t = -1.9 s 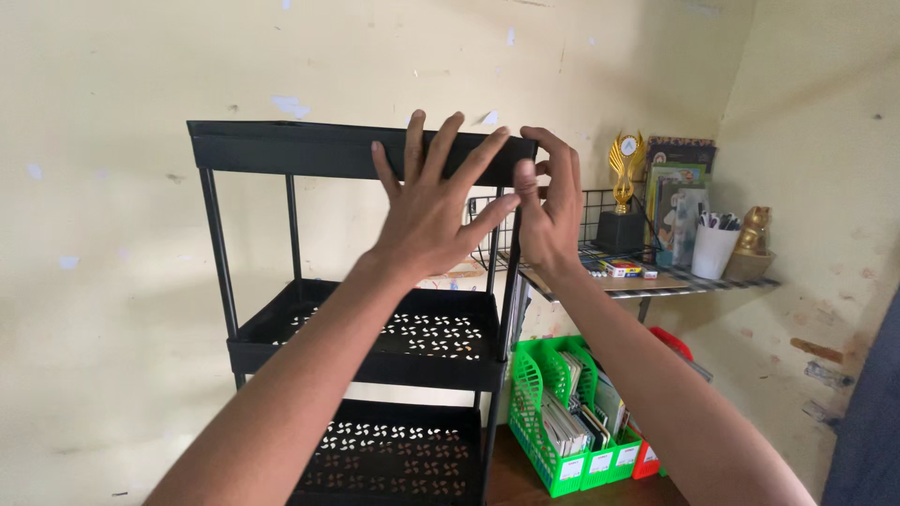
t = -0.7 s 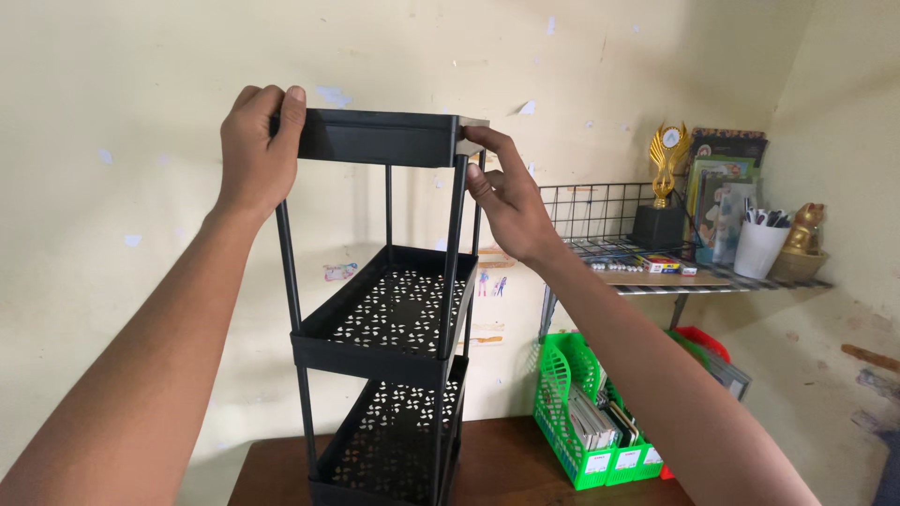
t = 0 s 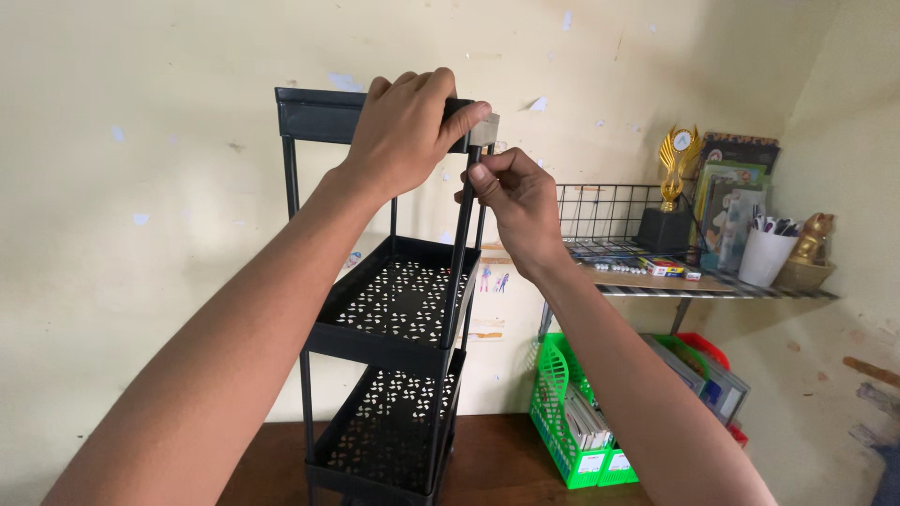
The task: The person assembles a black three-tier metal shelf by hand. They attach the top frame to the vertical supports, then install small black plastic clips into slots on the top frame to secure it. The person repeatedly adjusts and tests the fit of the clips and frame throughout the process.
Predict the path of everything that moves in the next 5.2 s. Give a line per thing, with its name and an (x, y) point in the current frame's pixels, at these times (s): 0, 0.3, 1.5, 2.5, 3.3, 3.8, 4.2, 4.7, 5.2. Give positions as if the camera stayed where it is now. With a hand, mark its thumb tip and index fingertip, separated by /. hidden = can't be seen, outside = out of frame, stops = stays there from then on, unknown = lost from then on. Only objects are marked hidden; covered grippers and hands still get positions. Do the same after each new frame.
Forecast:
black tiered shelf cart: (391, 306) (391, 306) (391, 290) (384, 296) (384, 272) (372, 295) (370, 300) (358, 272) (354, 244)
left hand: (488, 115)/(443, 116) (487, 112)/(445, 120) (463, 108)/(462, 106) (457, 113)/(460, 100) (457, 94)/(446, 106) (478, 132)/(417, 121) (340, 106)/(323, 118) (184, 76)/(205, 100) (170, 46)/(193, 49)
right hand: (476, 169)/(478, 176) (472, 168)/(474, 178) (484, 94)/(446, 84) (487, 110)/(452, 96) (493, 103)/(462, 120) (466, 104)/(435, 94) (469, 133)/(470, 104) (538, 100)/(534, 96) (522, 79)/(521, 91)

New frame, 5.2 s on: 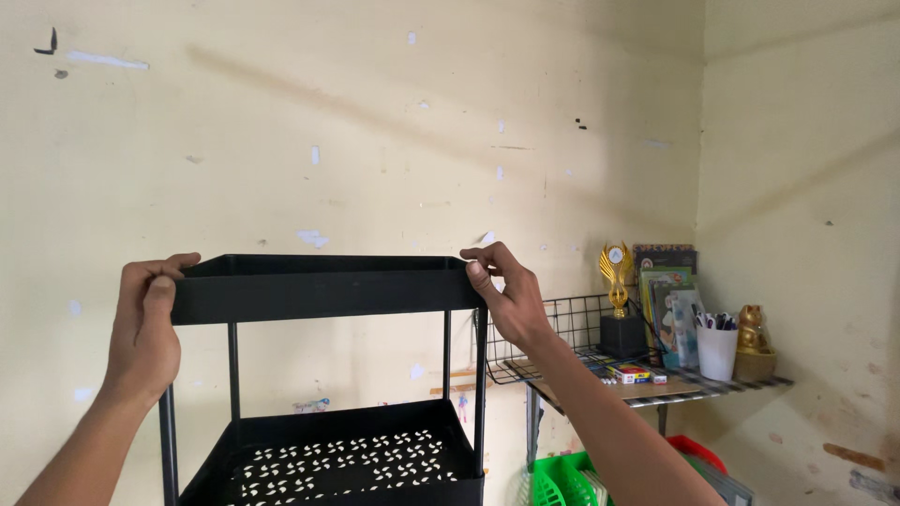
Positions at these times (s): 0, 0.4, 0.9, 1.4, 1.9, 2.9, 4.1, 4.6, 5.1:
black tiered shelf cart: (335, 436) (343, 450) (345, 458) (333, 457) (354, 458) (368, 463) (384, 453) (366, 465) (354, 451)
left hand: (165, 278)/(184, 274) (178, 260)/(193, 282) (369, 293)/(355, 261) (519, 306)/(484, 263) (410, 282)/(393, 290) (322, 267)/(337, 285) (347, 293)/(354, 289) (280, 292)/(272, 292) (367, 311)/(343, 285)
right hand: (470, 263)/(471, 264) (458, 260)/(480, 275) (509, 228)/(480, 254) (489, 252)/(459, 270) (448, 268)/(437, 278) (455, 278)/(449, 282) (461, 309)/(455, 278) (408, 334)/(399, 280) (377, 327)/(351, 259)

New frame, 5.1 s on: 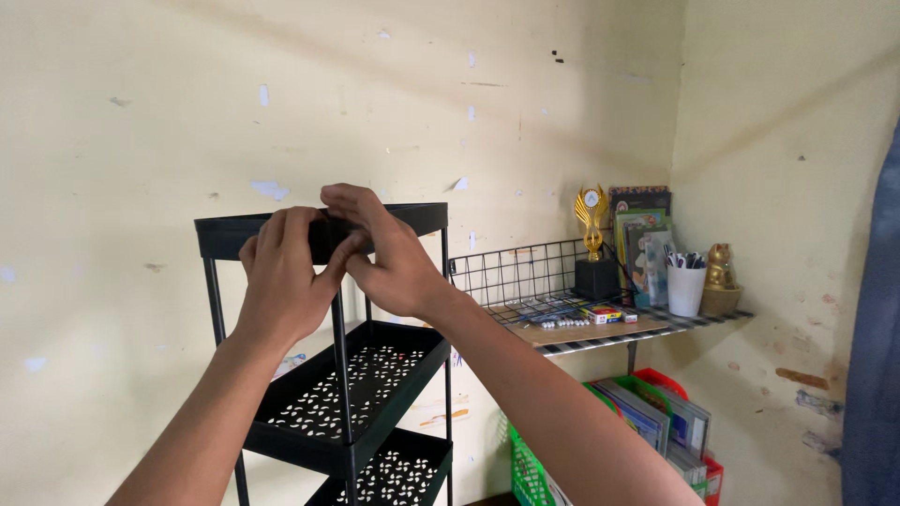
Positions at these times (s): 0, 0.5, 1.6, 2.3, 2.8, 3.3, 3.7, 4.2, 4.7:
black tiered shelf cart: (345, 387) (355, 393) (370, 396) (366, 370) (359, 384) (363, 407) (357, 374) (356, 360) (351, 336)
left hand: (351, 247)/(323, 221) (284, 234)/(258, 213) (466, 230)/(454, 214) (504, 223)/(485, 223) (500, 241)/(490, 214) (215, 247)/(212, 223) (257, 277)/(196, 207) (215, 286)/(193, 213) (216, 287)/(200, 218)
right hand: (363, 262)/(330, 190) (444, 258)/(437, 209) (515, 203)/(482, 212) (517, 212)/(489, 214) (516, 217)/(492, 218) (499, 221)/(485, 214) (455, 274)/(497, 200) (492, 261)/(496, 210) (490, 257)/(493, 211)

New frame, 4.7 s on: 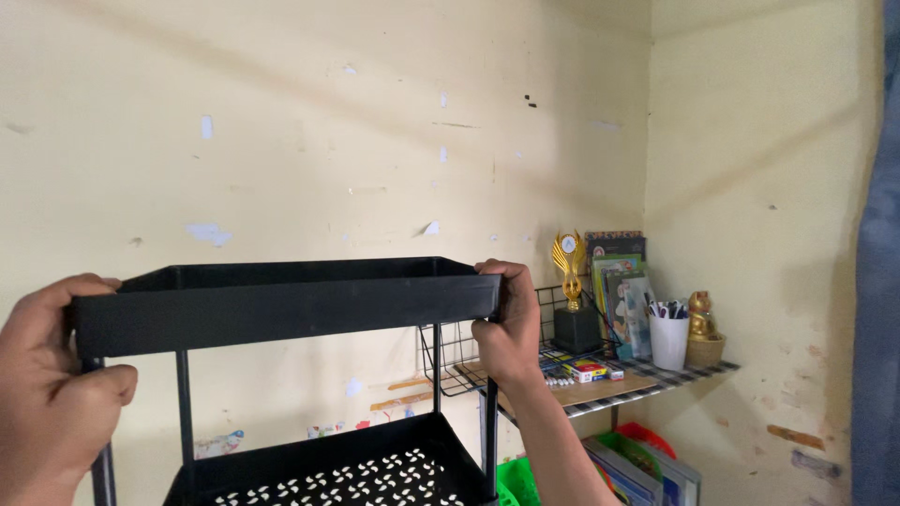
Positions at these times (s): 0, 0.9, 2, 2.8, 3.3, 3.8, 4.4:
black tiered shelf cart: (309, 443) (311, 480) outside outside outside outside outside
left hand: (124, 383)/(107, 292) (119, 373)/(102, 263) (131, 371)/(78, 270) (323, 370)/(301, 292) (167, 374)/(153, 304) (193, 410)/(170, 302) (193, 406)/(188, 308)
right hand: (482, 328)/(486, 276) (478, 336)/(476, 272) (469, 340)/(475, 273) (465, 309)/(445, 276) (359, 370)/(387, 295) (409, 371)/(412, 281) (411, 368)/(418, 292)

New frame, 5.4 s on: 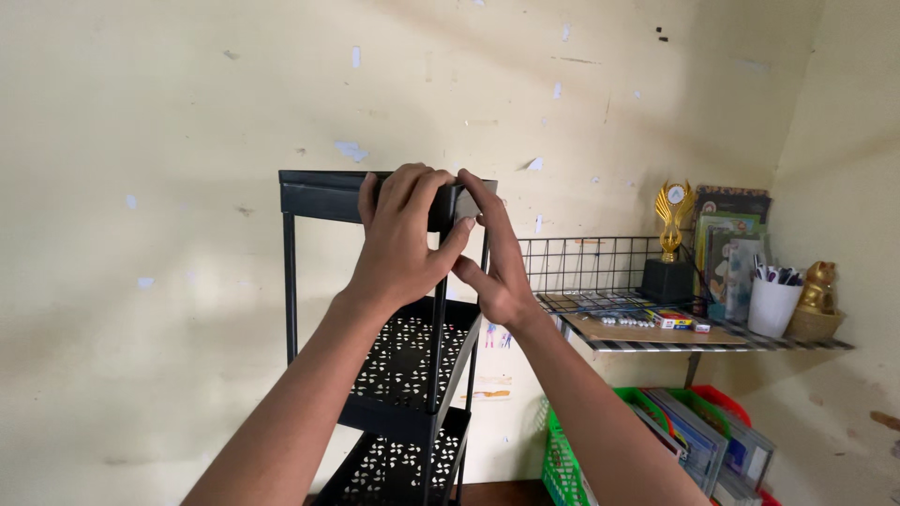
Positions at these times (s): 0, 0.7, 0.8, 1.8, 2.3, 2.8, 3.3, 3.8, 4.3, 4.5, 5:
black tiered shelf cart: (394, 363) (376, 367) (373, 367) (388, 371) (389, 364) (391, 363) (366, 362) (406, 360) (411, 368) (414, 364) (419, 361)
left hand: (468, 226)/(445, 177) (264, 182)/(272, 175) (246, 179)/(260, 173) (261, 246)/(260, 174) (256, 239)/(254, 174) (250, 240)/(254, 177) (378, 250)/(381, 187) (447, 224)/(439, 177) (416, 192)/(410, 194) stops
right hand: (459, 270)/(466, 175) (511, 249)/(528, 185) (505, 252)/(526, 183) (526, 246)/(538, 186) (530, 245)/(541, 197) (531, 243)/(541, 196) (507, 247)/(515, 196) (422, 251)/(440, 177) (511, 209)/(516, 173) (504, 189)/(495, 180) (515, 189)/(505, 200)

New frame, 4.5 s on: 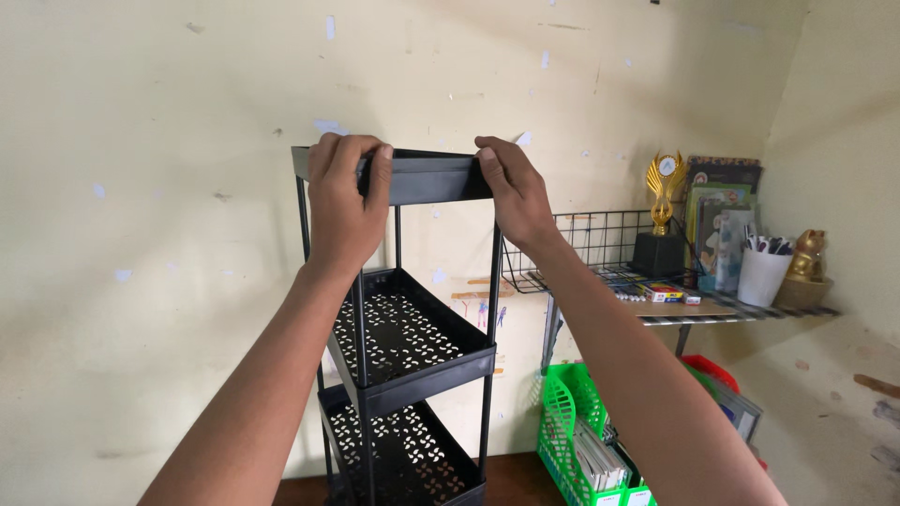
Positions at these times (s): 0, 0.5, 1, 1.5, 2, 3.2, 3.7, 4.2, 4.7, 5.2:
black tiered shelf cart: (402, 337) (407, 333) (409, 331) (393, 340) (382, 344) (375, 498) stops
left hand: (388, 152)/(381, 160) (387, 152)/(383, 166) (384, 247)/(356, 203) (412, 359)/(419, 344) (424, 374)/(421, 367) outside outside outside outside outside
right hand: (486, 153)/(478, 145) (497, 152)/(489, 165) (502, 182)/(515, 146) (488, 270)/(527, 218) (499, 305)/(510, 273) outside outside outside outside outside

